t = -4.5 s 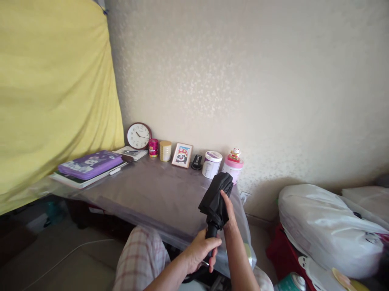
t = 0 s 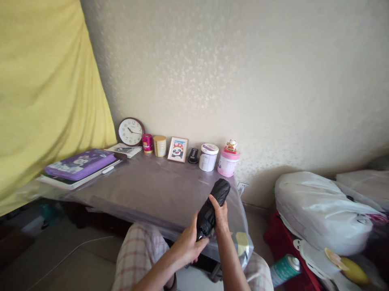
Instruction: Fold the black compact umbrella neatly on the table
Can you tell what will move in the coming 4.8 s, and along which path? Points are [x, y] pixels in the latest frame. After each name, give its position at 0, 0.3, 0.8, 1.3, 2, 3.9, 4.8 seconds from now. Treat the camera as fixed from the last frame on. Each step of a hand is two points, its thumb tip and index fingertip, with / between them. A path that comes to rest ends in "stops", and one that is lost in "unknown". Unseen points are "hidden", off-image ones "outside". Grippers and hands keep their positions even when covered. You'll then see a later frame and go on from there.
black compact umbrella: [209, 213] [206, 210] [203, 213] [199, 210] [199, 206] [197, 202] hidden
left hand: [205, 237]/[195, 211] [214, 219]/[205, 198] [211, 219]/[208, 208] [205, 213]/[200, 205] [200, 217]/[196, 196] [187, 223]/[190, 199] unknown
right hand: [211, 196]/[214, 196] [208, 195]/[213, 194] [203, 197]/[204, 197] [216, 198]/[211, 201] [207, 203]/[202, 203] unknown

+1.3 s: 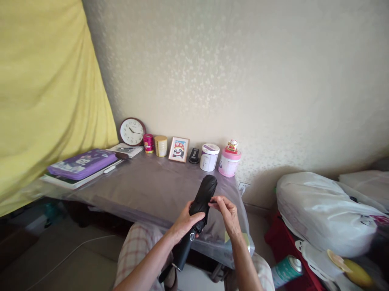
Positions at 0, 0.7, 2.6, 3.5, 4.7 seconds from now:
black compact umbrella: [199, 209] [200, 205] [198, 202] hidden [198, 182]
left hand: [205, 213]/[201, 205] [201, 217]/[197, 196] [188, 222]/[191, 199] unknown
right hand: [217, 198]/[212, 201] [208, 203]/[203, 203] unknown

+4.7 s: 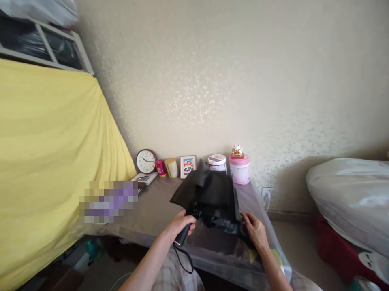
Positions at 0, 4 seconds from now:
black compact umbrella: [208, 197] [225, 215]
left hand: [194, 219]/[195, 216] [218, 245]/[220, 237]
right hand: [244, 214]/[241, 216] [204, 231]/[208, 212]

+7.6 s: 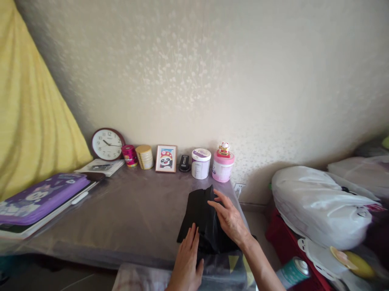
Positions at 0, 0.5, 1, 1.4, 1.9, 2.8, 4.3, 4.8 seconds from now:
right hand: [220, 208]/[208, 202] [207, 196]/[200, 196] [190, 202]/[185, 202] [188, 204]/[185, 202] [187, 202]/[187, 206] [191, 200]/[190, 197] [221, 237]/[231, 227] [211, 225]/[209, 234]

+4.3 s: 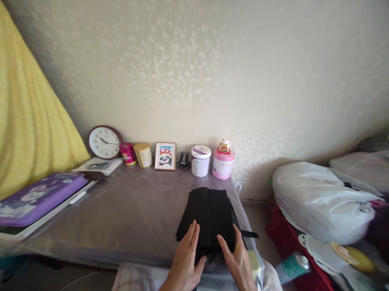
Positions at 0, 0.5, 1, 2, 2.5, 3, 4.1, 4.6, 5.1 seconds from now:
left hand: [199, 253]/[198, 225] [197, 253]/[198, 225] [197, 253]/[196, 228] [205, 227]/[211, 218] [202, 202]/[205, 194] [198, 219]/[202, 211] [197, 249]/[194, 224] [196, 247]/[192, 226] unknown
right hand: [222, 236]/[232, 225] [212, 224]/[210, 233] [197, 222]/[194, 223] [193, 244]/[184, 235] [194, 241]/[186, 234] [194, 244]/[183, 236] [231, 232]/[234, 218] unknown

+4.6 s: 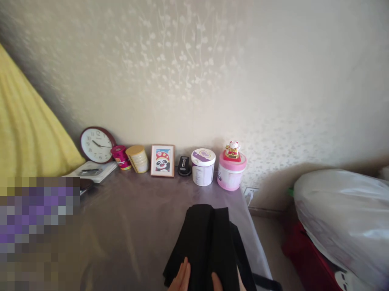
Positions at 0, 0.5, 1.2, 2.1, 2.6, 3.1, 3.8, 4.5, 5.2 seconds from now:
black compact umbrella: [208, 252] [205, 254] [207, 262] [209, 258] [207, 262] [205, 259] [205, 260] stops

